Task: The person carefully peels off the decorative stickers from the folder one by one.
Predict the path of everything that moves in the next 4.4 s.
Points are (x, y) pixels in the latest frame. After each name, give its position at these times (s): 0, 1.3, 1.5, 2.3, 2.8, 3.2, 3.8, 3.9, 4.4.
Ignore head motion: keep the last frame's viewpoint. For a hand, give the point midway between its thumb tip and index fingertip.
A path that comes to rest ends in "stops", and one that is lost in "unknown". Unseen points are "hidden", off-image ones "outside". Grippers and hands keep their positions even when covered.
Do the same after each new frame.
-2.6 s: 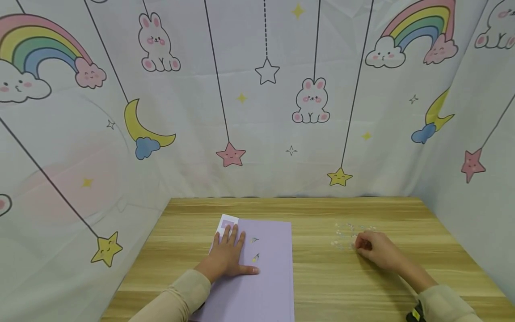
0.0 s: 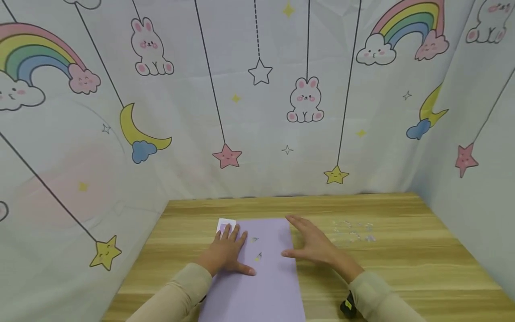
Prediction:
small blue-purple sticker: (255, 239) (255, 239) (255, 239) (256, 240) (258, 240) (257, 242) (268, 238) (271, 238) (285, 237)
right hand: (278, 232) (251, 237) (251, 238) (251, 240) (252, 240) (253, 241) (265, 237) (268, 237) (281, 234)

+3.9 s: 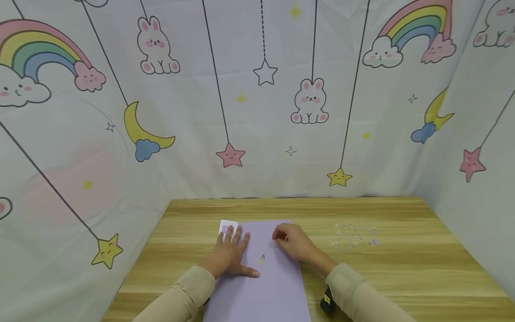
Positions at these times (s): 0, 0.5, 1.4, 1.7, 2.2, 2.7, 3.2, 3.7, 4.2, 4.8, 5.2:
small blue-purple sticker: (274, 240) (288, 239) (320, 233) (334, 233) (354, 236) (364, 238) (368, 245) (363, 246) (363, 252) stops
right hand: (271, 238) (283, 236) (314, 230) (328, 231) (348, 233) (358, 234) (360, 242) (356, 244) (357, 250) stops

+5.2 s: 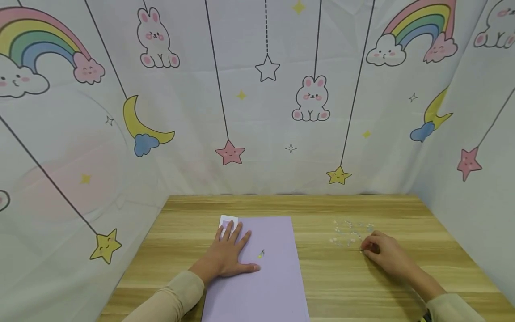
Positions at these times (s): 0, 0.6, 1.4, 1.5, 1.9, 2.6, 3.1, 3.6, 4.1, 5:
right hand: (355, 249) (357, 244) (341, 229) (338, 229) (329, 230) (306, 231) (284, 229) (271, 234) (260, 242) (257, 253)

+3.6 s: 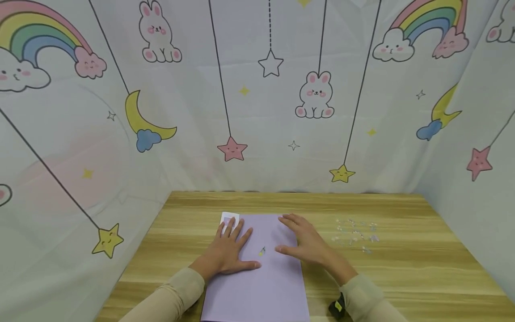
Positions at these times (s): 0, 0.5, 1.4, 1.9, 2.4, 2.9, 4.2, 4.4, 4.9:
small yellow and purple sticker: (262, 251) (262, 251) (260, 254) (261, 254) (261, 256) (262, 255) (298, 251) (309, 249) (335, 246)
right hand: (272, 232) (261, 240) (258, 251) (259, 252) (260, 252) (261, 251) (292, 249) (303, 246) (329, 244)

